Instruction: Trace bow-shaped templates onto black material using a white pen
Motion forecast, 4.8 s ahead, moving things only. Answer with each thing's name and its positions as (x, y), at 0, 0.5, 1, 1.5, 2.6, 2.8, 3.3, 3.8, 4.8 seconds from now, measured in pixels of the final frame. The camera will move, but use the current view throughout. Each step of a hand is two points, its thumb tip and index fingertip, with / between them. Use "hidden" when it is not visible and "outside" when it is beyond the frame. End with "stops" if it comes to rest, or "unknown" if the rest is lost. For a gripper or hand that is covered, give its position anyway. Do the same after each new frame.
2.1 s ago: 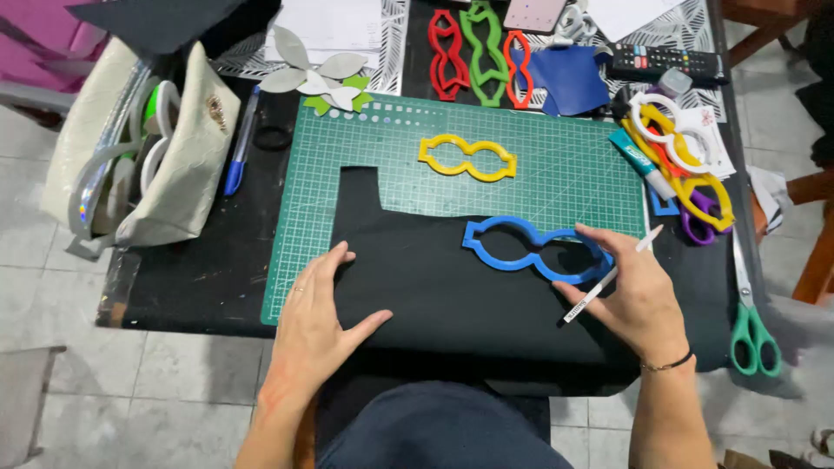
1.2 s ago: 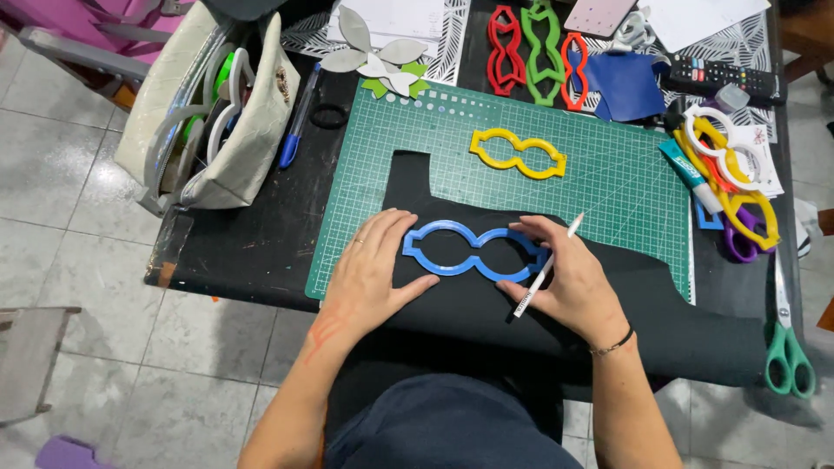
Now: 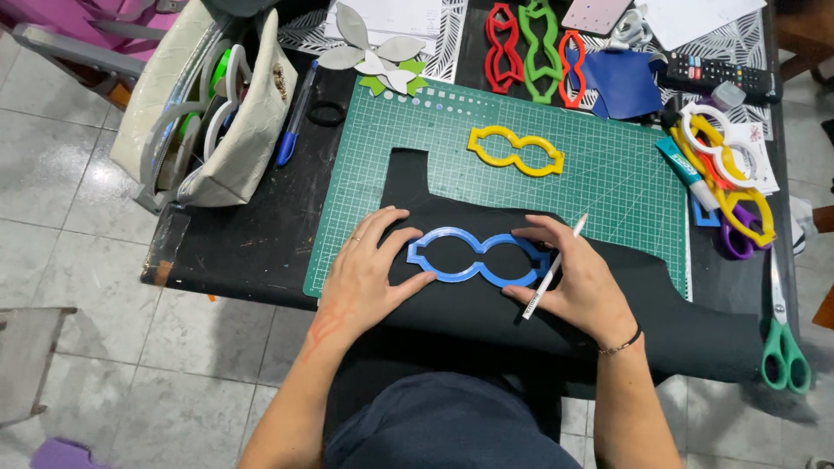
white pen: (555, 266) (556, 268) (555, 268) (554, 268) (481, 242) (476, 246) (475, 249) (475, 241) (485, 243)
left hand: (431, 275)/(418, 235) (432, 278)/(419, 236) (434, 278)/(421, 235) (444, 282)/(447, 230) stops
right hand: (505, 291)/(526, 219) (505, 297)/(525, 224) (504, 296)/(522, 226) (504, 294)/(519, 232) (430, 244)/(450, 246) (429, 246)/(448, 248) (426, 249)/(442, 252) (424, 248)/(441, 249) (438, 254)/(457, 256)

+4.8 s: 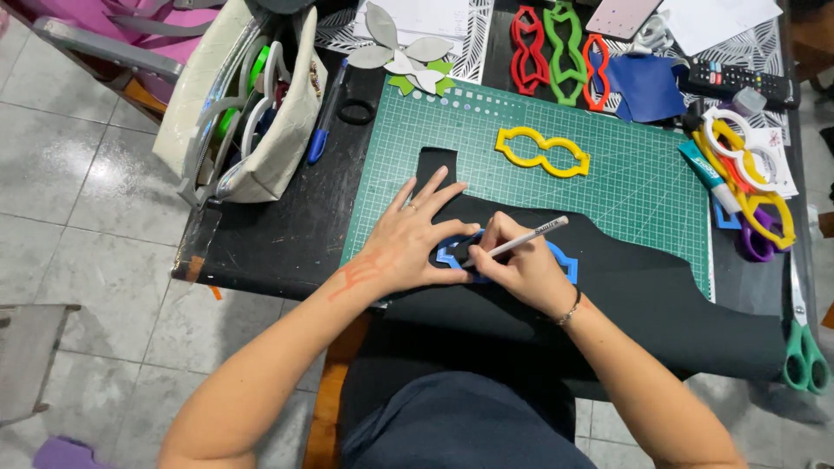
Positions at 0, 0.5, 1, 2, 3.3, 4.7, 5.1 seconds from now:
white pen: (516, 241) (544, 222) (532, 234) (509, 237) (550, 254) (574, 244) (565, 247)
right hand: (469, 252)/(488, 255) (500, 244)/(518, 243) (490, 258)/(508, 257) (463, 242)/(481, 245) (501, 241)/(517, 254) (525, 244)/(542, 258) (515, 248)/(535, 258)

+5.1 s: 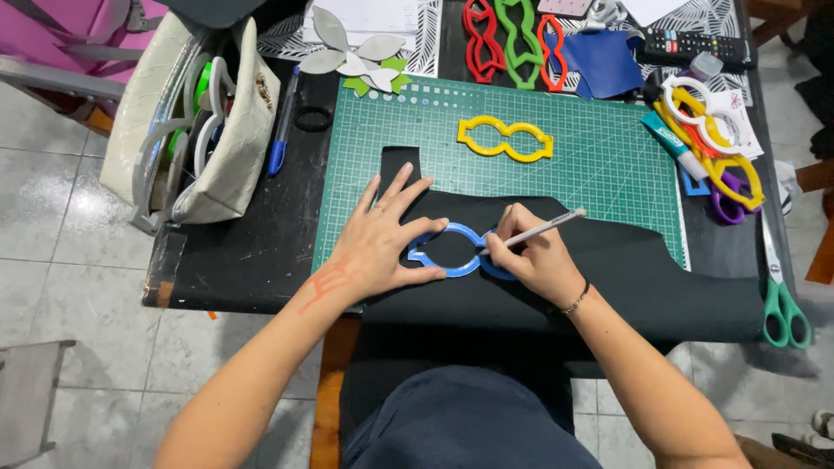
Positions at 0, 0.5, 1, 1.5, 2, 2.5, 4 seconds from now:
white pen: (533, 232) (531, 234) (558, 253) (551, 252) (600, 237) (552, 234) (584, 250)
left hand: (446, 278)/(440, 227) (446, 277)/(441, 227) (445, 276)/(442, 226) (497, 274)/(498, 220) (499, 276)/(495, 231) stops
right hand: (484, 238)/(504, 246) (484, 239)/(504, 248) (515, 274)/(520, 226) (510, 277)/(519, 231) (551, 220)/(542, 216) (500, 239)/(518, 239) (538, 235)/(555, 247)

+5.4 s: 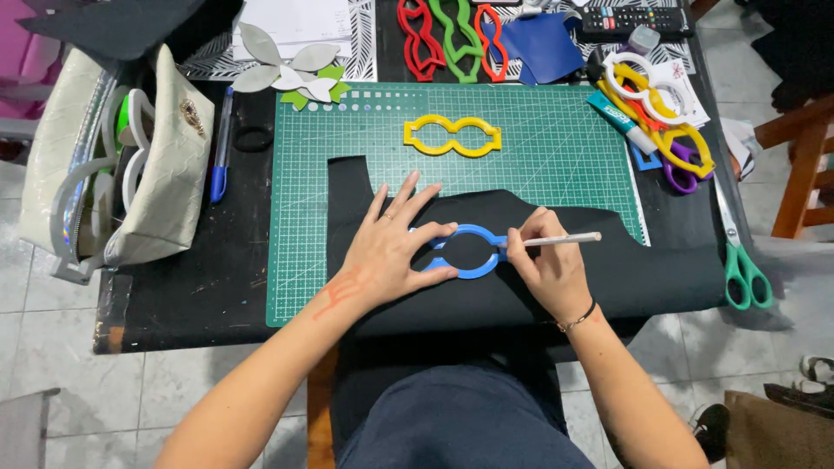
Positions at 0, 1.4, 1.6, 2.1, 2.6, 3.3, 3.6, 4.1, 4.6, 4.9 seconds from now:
blue bow template: (439, 253) (435, 253) (435, 254) (436, 253) (436, 252) (436, 251) (435, 254) (628, 144) (673, 144) (664, 141)
white pen: (551, 241) (493, 230) (494, 232) (496, 231) (509, 217) (561, 242) (499, 256) (627, 219) (650, 217) (646, 216)
left hand: (457, 275)/(451, 231) (455, 276)/(447, 231) (454, 277)/(447, 231) (455, 276)/(446, 230) (456, 275)/(448, 229) (455, 274)/(452, 227) (405, 221)/(392, 190) (328, 305)/(329, 300) (430, 220)/(418, 198) (469, 206)/(439, 198)
right hand: (511, 229)/(527, 242) (450, 241)/(466, 247) (448, 243)/(465, 245) (450, 242)/(466, 245) (475, 242)/(493, 236) (521, 210)/(499, 206) (456, 286)/(456, 213) (618, 188)/(636, 154) (668, 187)/(649, 155) (648, 195)/(656, 157)

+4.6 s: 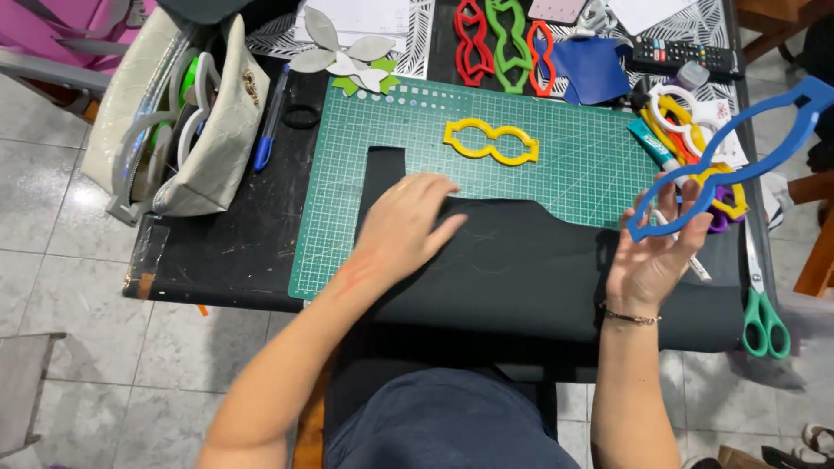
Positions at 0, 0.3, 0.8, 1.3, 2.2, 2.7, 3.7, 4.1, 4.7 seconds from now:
blue bow template: (714, 176) (706, 171) (545, 222) (492, 233) (413, 243) stops
white pen: (680, 245) (677, 243) (611, 268) (557, 259) (475, 258) (478, 259) (478, 257) (479, 257) (489, 258)
black material sheet: (513, 272) (510, 269) (512, 251) stops
left hand: (463, 216)/(454, 193) (499, 210)/(471, 199) (502, 171)/(484, 166) (381, 280)/(380, 185) (384, 271)/(378, 206) (384, 271)/(379, 215) stops
right hand: (704, 216)/(687, 185) (683, 221)/(693, 187) (551, 265)/(592, 206) (505, 269)/(541, 213) (430, 275)/(451, 216) (438, 280)/(454, 210) (435, 275)/(454, 210) (436, 277)/(454, 212) (446, 279)/(467, 203)

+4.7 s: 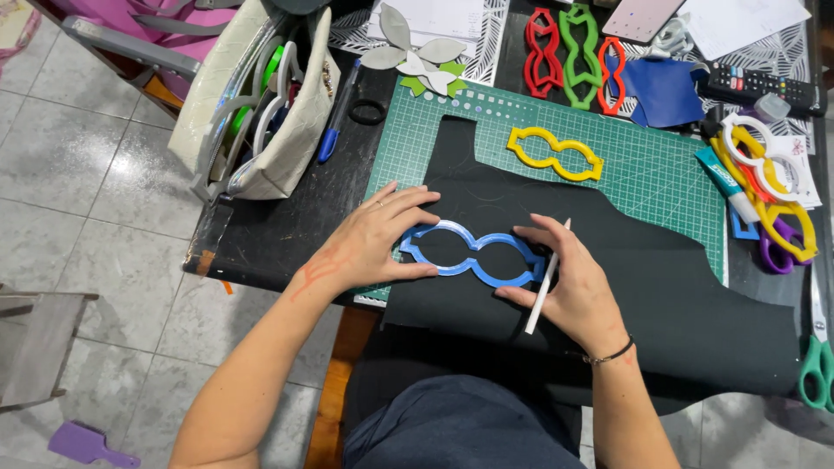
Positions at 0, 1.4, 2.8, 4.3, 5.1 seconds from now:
white pen: (549, 275) (478, 231) (469, 236) (483, 230) (499, 223)
right hand: (500, 291)/(532, 217) (424, 232)/(444, 235) (422, 236)/(438, 240) (441, 249)/(458, 244) (459, 245)/(477, 241)

